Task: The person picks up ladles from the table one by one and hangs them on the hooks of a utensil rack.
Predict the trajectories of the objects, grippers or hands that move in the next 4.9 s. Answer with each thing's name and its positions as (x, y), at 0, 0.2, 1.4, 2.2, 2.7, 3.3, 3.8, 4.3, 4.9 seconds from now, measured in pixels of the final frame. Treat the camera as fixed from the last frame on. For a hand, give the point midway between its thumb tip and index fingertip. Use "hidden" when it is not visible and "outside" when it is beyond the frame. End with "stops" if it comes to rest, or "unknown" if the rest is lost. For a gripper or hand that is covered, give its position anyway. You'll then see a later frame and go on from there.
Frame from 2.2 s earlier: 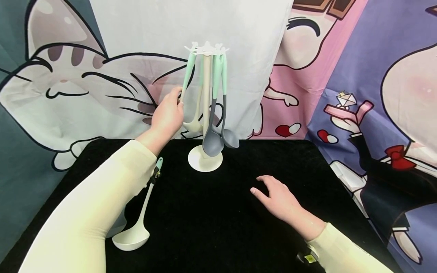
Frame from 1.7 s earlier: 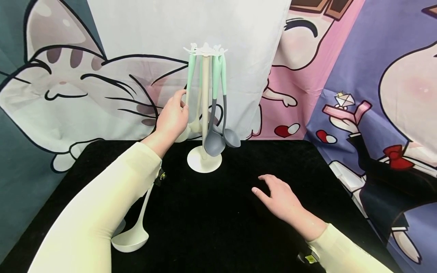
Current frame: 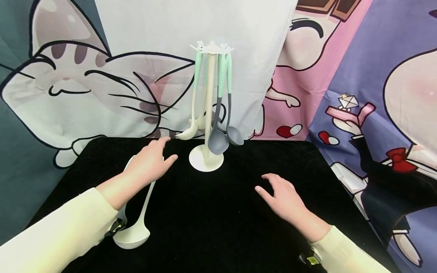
white ladle with pale mint handle: (146, 202) (146, 202) (146, 202) (146, 203) (146, 203) (148, 202) (154, 187) (154, 172) (152, 152)
left hand: (171, 147) (164, 155) (150, 192) (147, 198) (147, 197) (149, 193) (153, 177) (151, 163) (148, 146)

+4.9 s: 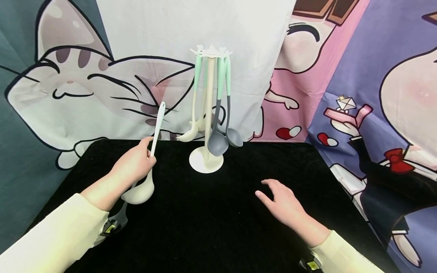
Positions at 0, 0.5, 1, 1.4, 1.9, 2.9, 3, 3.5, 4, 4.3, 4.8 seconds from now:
white ladle with pale mint handle: (152, 153) (158, 132) (164, 112) (168, 105) (171, 102) (178, 102) (178, 102) (183, 104) (187, 105) (188, 104) (190, 102)
left hand: (149, 147) (156, 131) (161, 113) (165, 105) (168, 105) (174, 104) (175, 105) (179, 110) (185, 113) (188, 113) (189, 118)

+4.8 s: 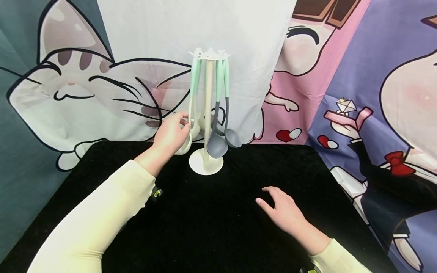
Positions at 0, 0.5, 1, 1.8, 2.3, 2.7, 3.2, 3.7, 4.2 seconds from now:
gray ladle with mint handle: (126, 198) (126, 198) (126, 198) (126, 198) (126, 198) (126, 198) (130, 194) (130, 194) (131, 191)
left hand: (189, 120) (186, 128) (177, 134) (148, 152) (136, 174) unknown

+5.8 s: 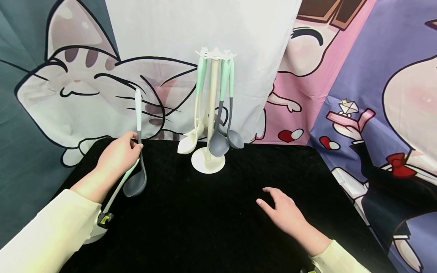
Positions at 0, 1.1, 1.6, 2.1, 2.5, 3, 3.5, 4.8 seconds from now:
gray ladle with mint handle: (140, 143) (159, 110) (167, 109) (175, 110) (178, 111) (181, 113) (191, 114) (200, 115)
left hand: (137, 142) (158, 108) (167, 106) (175, 107) (177, 107) (181, 110) (190, 113) (200, 115)

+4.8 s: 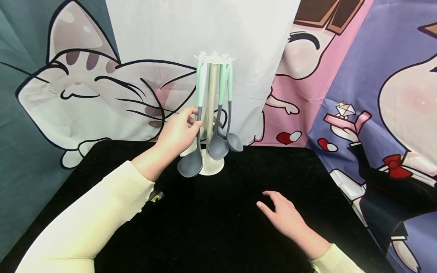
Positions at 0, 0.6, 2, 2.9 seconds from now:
left hand: (200, 117) (198, 119) (183, 134) (144, 157)

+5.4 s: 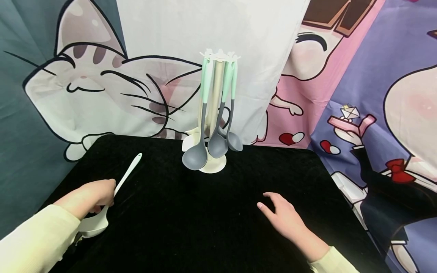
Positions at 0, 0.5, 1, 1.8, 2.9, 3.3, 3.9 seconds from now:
large white ladle: hidden hidden (116, 185) (118, 151) (154, 125) (184, 125) (207, 127)

